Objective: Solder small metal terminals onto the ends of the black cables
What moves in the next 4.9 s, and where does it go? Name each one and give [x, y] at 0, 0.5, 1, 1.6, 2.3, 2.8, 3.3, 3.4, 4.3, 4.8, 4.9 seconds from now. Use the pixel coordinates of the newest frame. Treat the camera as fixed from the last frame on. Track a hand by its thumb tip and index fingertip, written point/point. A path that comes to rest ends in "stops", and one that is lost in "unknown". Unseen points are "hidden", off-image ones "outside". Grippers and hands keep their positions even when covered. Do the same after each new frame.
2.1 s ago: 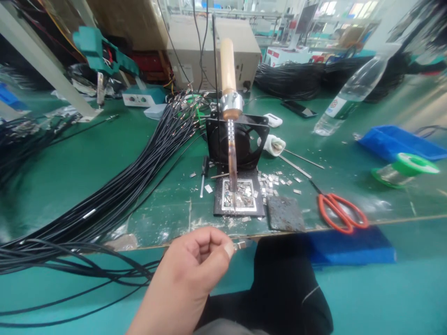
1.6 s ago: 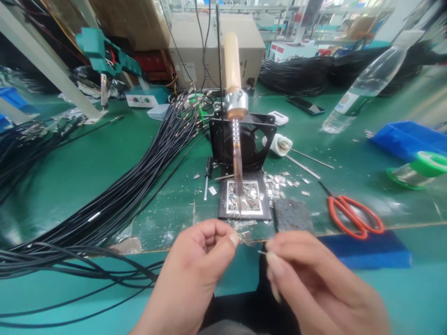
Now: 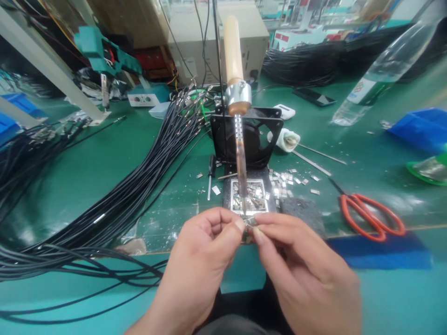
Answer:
black cable with metal terminal: [247, 228] [247, 224] [247, 223] [247, 223] [247, 223] [250, 229] [255, 257] [255, 260] [256, 260] [259, 257] [260, 263]
short piece of solder wire: [251, 228] [251, 223] [251, 222] [252, 221] [252, 221] [260, 225] [255, 245] [256, 244] [256, 247] [267, 266] [269, 270]
left hand: [245, 219]/[243, 235] [244, 215]/[242, 232] [247, 215]/[242, 231] [248, 214]/[242, 231] [247, 214]/[242, 232] [247, 223]/[243, 242] [255, 256]/[252, 270] [255, 261]/[252, 272] [255, 256]/[248, 269] [254, 257]/[254, 266] [256, 258]/[256, 274]
right hand: [264, 232]/[257, 237] [264, 228]/[256, 233] [262, 227]/[255, 231] [263, 226]/[254, 230] [263, 225]/[255, 231] [268, 228]/[262, 232] [267, 255]/[268, 263] [267, 254]/[268, 264] [267, 257]/[269, 269] [281, 257]/[279, 263] [281, 262]/[269, 259]

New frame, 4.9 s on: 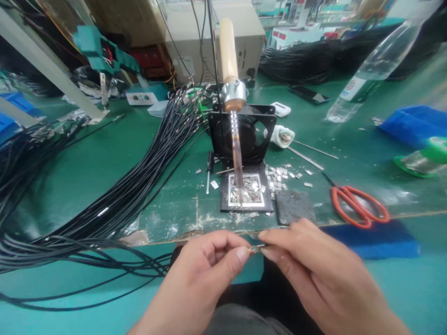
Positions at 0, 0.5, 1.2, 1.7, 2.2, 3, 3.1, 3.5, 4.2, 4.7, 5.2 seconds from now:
black cable with metal terminal: [254, 248] [254, 264] [256, 280] [256, 282] [253, 273] [249, 255] [250, 256] [249, 254] [249, 256] [250, 253] [249, 257]
short piece of solder wire: [263, 254] [274, 273] [278, 294] [271, 294] [266, 291] hidden hidden hidden hidden hidden hidden
left hand: [250, 244]/[251, 259] [246, 248]/[242, 277] [250, 261]/[247, 291] [250, 264]/[245, 292] [249, 256]/[244, 287] [245, 253]/[246, 265] [245, 251]/[244, 265] [247, 253]/[242, 268] [252, 256]/[245, 272] [251, 259]/[247, 265] [250, 257]/[245, 269]
right hand: [273, 246]/[262, 244] [276, 252]/[253, 258] [275, 272]/[266, 291] [284, 282]/[265, 281] [291, 284]/[262, 274] [254, 251]/[256, 275] [255, 250]/[257, 275] [255, 249]/[258, 274] [251, 250]/[255, 273] [254, 250]/[256, 270] [251, 251]/[255, 275]

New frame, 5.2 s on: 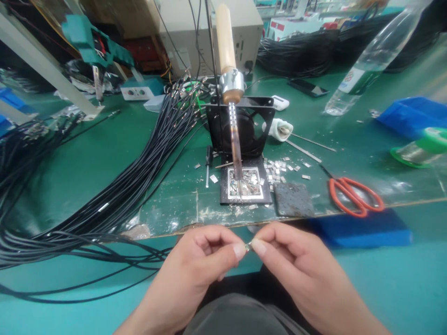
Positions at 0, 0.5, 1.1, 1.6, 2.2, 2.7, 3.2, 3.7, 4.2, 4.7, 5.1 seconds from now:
black cable with metal terminal: [249, 247] [248, 246] [248, 246] [248, 247] [247, 247] [247, 244] [246, 238] [246, 233] [246, 224] [242, 211] [241, 205]
left hand: [249, 246]/[245, 258] [249, 247]/[244, 259] [250, 247]/[243, 257] [247, 246]/[243, 263] [245, 248]/[242, 260] [246, 247]/[243, 257] [245, 242]/[242, 252] [246, 239]/[243, 246] [244, 232]/[242, 234] [241, 219]/[238, 221] [239, 215]/[234, 216]
right hand: [251, 241]/[255, 263] [251, 240]/[255, 261] [252, 240]/[255, 260] [250, 242]/[253, 263] [250, 244]/[254, 263] [250, 239]/[253, 258] [249, 233]/[251, 252] [249, 228]/[249, 244] [249, 217]/[248, 233] [246, 203]/[246, 220] [244, 199]/[244, 217]

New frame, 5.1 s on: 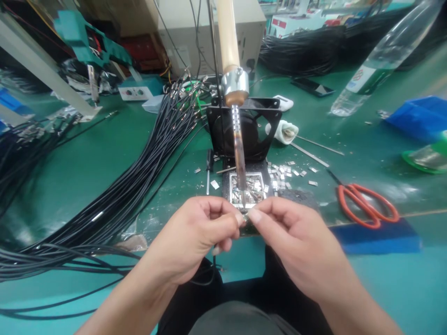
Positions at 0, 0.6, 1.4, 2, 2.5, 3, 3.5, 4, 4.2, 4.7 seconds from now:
black cable with metal terminal: [245, 217] [245, 211] [245, 209] [245, 210] [246, 210] [245, 210] [246, 209] [245, 211] [247, 220] [253, 268]
left hand: [243, 228]/[238, 229] [244, 224]/[239, 222] [246, 218]/[238, 222] [243, 218]/[239, 221] [243, 220]/[239, 221] [243, 219]/[239, 220] [244, 219]/[239, 220] [247, 216]/[238, 224] [247, 228]/[240, 235] [255, 271]/[249, 286]
right hand: [248, 210]/[249, 229] [248, 204]/[247, 224] [248, 200]/[250, 223] [248, 199]/[249, 222] [247, 200]/[249, 223] [248, 199]/[248, 222] [249, 199]/[248, 222] [247, 203]/[248, 225] [249, 214]/[248, 234] [260, 260]/[259, 282]

